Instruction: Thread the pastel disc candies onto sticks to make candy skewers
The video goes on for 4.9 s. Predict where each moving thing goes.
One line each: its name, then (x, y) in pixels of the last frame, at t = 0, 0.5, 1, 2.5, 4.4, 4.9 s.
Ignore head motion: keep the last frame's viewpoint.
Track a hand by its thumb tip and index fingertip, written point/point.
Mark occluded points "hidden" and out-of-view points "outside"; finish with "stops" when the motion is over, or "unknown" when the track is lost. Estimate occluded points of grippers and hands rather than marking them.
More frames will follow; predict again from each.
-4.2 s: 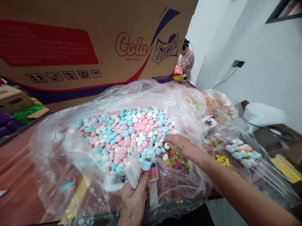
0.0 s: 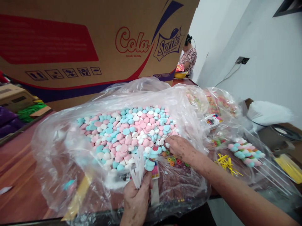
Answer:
bundle of white sticks: (138, 168) (140, 168) (150, 167) (148, 164) hidden hidden
skewer with blue candies: (151, 163) (152, 163) (157, 163) (155, 162) (240, 145) (236, 154)
blue disc candy: (153, 154) (154, 154) (160, 156) (157, 156) hidden hidden
red gummy ring: (155, 148) (156, 149) (162, 151) (158, 151) hidden hidden
white disc candy: (168, 144) (166, 146) (168, 141) (157, 148) hidden hidden
left hand: (151, 171)/(150, 189) (150, 172)/(150, 189) (155, 173)/(154, 187) (153, 172)/(156, 167) unknown
right hand: (172, 147)/(166, 147) (171, 149)/(165, 148) (169, 143)/(169, 139) (164, 152)/(153, 143) (244, 147)/(238, 141) (242, 159)/(233, 150)

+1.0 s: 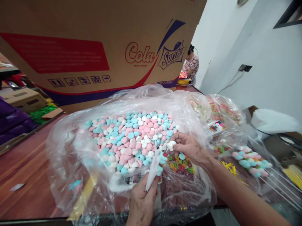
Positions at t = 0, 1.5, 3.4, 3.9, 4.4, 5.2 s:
bundle of white sticks: (153, 171) (152, 167) hidden hidden (143, 159) (140, 165)
skewer with blue candies: (160, 167) (158, 166) (244, 152) (241, 162) (243, 165) (243, 165)
white disc candy: (171, 146) (161, 152) hidden hidden (233, 158) (233, 158)
left hand: (158, 177)/(157, 191) (156, 176)/(159, 171) unknown
right hand: (172, 147)/(173, 143) (167, 156)/(157, 147) (248, 155)/(242, 148) (247, 167)/(238, 157) (260, 162)/(254, 151) (166, 174)/(164, 153)

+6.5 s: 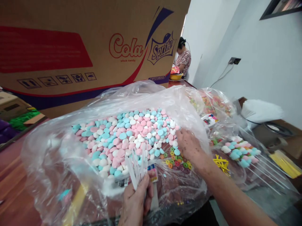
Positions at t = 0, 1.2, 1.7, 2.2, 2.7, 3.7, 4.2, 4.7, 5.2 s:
bundle of white sticks: (138, 168) (140, 167) (138, 166) (139, 167) (142, 168) (148, 171) (150, 171) (149, 170) (144, 166)
skewer with pink and white candies: hidden (153, 163) (153, 163) (153, 162) (156, 164) (158, 166) (159, 168) (159, 166) (154, 168)
pink and white disc candy: hidden hidden hidden (170, 157) (168, 155) (167, 148) (166, 150) (163, 149) (156, 162)
left hand: (149, 173)/(152, 175) (154, 172)/(153, 186) (152, 172)/(154, 188) (153, 173)/(155, 191) (155, 174)/(157, 193) (153, 179)/(154, 188) (154, 182)/(153, 197) (157, 179)/(156, 184) (155, 174)/(155, 177)
right hand: (182, 140)/(176, 136) (172, 144)/(170, 148) (169, 145)/(169, 147) (172, 156)/(171, 160) (170, 156)/(165, 153) (168, 152)/(168, 146) (169, 151)/(164, 146) (165, 151)/(161, 146) (159, 164)/(151, 160)

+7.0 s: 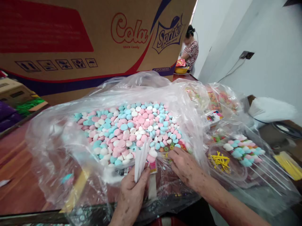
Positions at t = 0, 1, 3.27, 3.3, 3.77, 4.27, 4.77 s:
bundle of white sticks: (141, 161) (154, 162) (135, 164) (135, 164) (135, 163) (136, 164) (147, 161)
skewer with pink and white candies: (151, 156) (160, 162) (147, 156) (147, 156) (147, 156) (148, 157) (155, 159)
pink and white disc candy: (152, 156) (160, 162) (146, 157) (146, 157) (147, 157) (148, 158) (155, 159)
yellow-green gummy ring: hidden (167, 150) (149, 149) (149, 149) (149, 148) (150, 149) (158, 151)
left hand: (151, 168)/(150, 175) (153, 172)/(157, 165) (146, 167)/(146, 169) (146, 167)/(146, 169) (148, 167)/(147, 170) (148, 168)/(148, 171) (151, 170)/(151, 180)
right hand: (174, 161)/(169, 162) (173, 149)/(168, 149) (173, 140)/(168, 138) (173, 141)/(168, 139) (172, 145)/(167, 144) (171, 148)/(169, 149) (172, 141)/(172, 140)

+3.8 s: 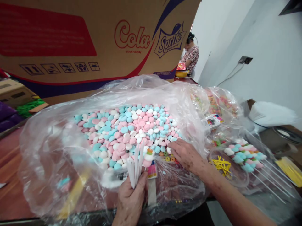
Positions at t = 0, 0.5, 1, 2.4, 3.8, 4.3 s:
bundle of white sticks: (135, 167) (136, 168) (147, 165) (151, 166) (140, 164) (137, 166)
skewer with pink and white candies: (148, 160) (149, 161) (155, 163) (158, 163) (151, 165) (149, 163)
pink and white disc candy: (147, 161) (149, 162) (155, 163) (158, 164) (150, 166) (149, 165)
yellow-green gummy ring: (150, 152) (151, 153) (159, 155) (161, 155) (152, 160) (150, 158)
pink and white disc candy: hidden hidden (173, 142) (166, 144) (154, 156) (153, 152)
left hand: (148, 171)/(147, 174) (148, 172)/(148, 176) (152, 174)/(151, 185) (153, 175)/(155, 169) (150, 173)/(149, 181) (148, 172)/(146, 188)
right hand: (172, 149)/(168, 148) (171, 152)/(170, 153) (173, 145)/(173, 143) (168, 146)/(164, 142) (160, 162)/(150, 151) (169, 151)/(169, 155)

